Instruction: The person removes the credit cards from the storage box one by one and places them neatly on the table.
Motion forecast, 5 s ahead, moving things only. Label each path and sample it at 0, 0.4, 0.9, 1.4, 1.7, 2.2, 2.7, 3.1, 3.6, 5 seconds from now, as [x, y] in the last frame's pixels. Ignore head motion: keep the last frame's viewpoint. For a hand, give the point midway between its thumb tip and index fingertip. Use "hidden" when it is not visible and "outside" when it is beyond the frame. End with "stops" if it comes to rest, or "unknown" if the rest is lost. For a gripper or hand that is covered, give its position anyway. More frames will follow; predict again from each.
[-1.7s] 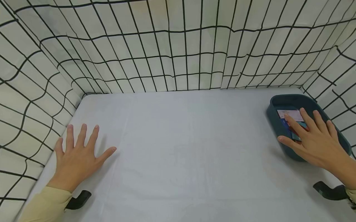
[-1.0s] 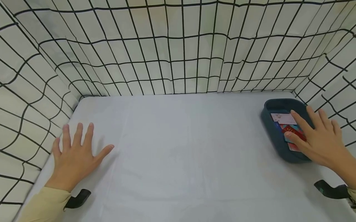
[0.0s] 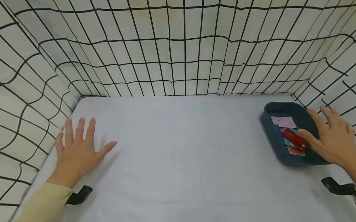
dark teal storage box: [296, 133] [296, 133] [296, 133] [296, 133] [296, 133] [296, 133] [296, 133] [296, 133] [295, 134] [282, 143]
left hand: [99, 130] [108, 128] [120, 130] [131, 130] [143, 130] [157, 130] [171, 129] unknown
right hand: [297, 117] [300, 114] [306, 117] [302, 116] [301, 118] [303, 122] [310, 129] [308, 130] [310, 133] [297, 141]

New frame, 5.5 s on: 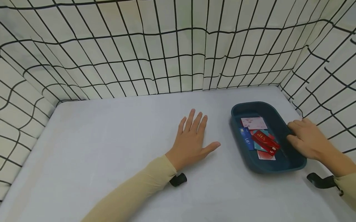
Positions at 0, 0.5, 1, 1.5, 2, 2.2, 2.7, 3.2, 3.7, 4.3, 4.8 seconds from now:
dark teal storage box: [265, 137] [261, 137] [253, 138] [247, 140] [241, 142] [238, 142] [229, 143] [218, 142] [208, 139] stops
left hand: [204, 130] [222, 129] [219, 136] [212, 142] [204, 144] [202, 144] [193, 145] [183, 143] [173, 141] stops
right hand: [283, 136] [279, 138] [272, 141] [264, 142] [254, 141] [251, 140] [240, 136] [230, 135] [220, 132] stops

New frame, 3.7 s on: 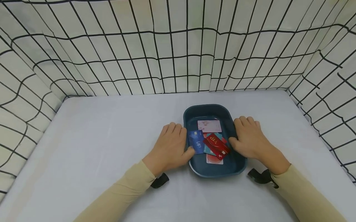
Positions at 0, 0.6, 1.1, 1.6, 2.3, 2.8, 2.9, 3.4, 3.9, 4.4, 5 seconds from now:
left hand: [179, 141] [177, 142] [177, 141] [179, 141] [183, 130] [193, 124] [195, 123] [207, 112] [210, 114] [212, 119] [209, 120]

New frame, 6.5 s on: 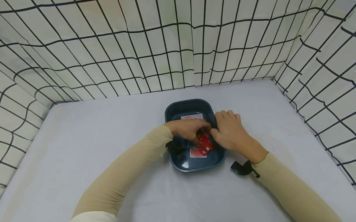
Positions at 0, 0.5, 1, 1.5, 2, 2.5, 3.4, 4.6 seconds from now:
red VIP card: [204, 144] [203, 143] [201, 142] [199, 142] [201, 146] [200, 148] [202, 143] [193, 134]
left hand: [199, 139] [197, 142] [196, 135] [198, 132] [198, 134] [196, 137] [197, 132] [184, 124]

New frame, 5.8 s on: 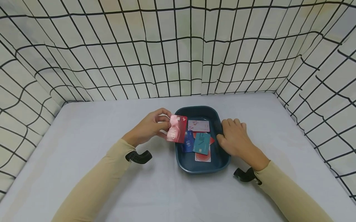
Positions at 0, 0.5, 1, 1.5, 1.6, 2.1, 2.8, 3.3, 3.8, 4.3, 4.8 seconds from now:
red VIP card: [177, 129] [170, 130] [166, 130] [165, 130] [165, 130] [164, 130] [164, 132] [166, 134] [166, 136] stops
left hand: [166, 122] [158, 123] [153, 124] [153, 124] [153, 124] [152, 125] [153, 127] [154, 128] [155, 130] stops

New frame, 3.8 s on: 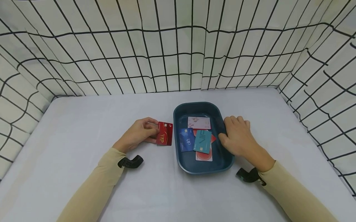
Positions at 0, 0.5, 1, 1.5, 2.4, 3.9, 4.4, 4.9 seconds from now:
left hand: [153, 127] [153, 129] [151, 129] [150, 124] [160, 118] [192, 116] [196, 125] [197, 128]

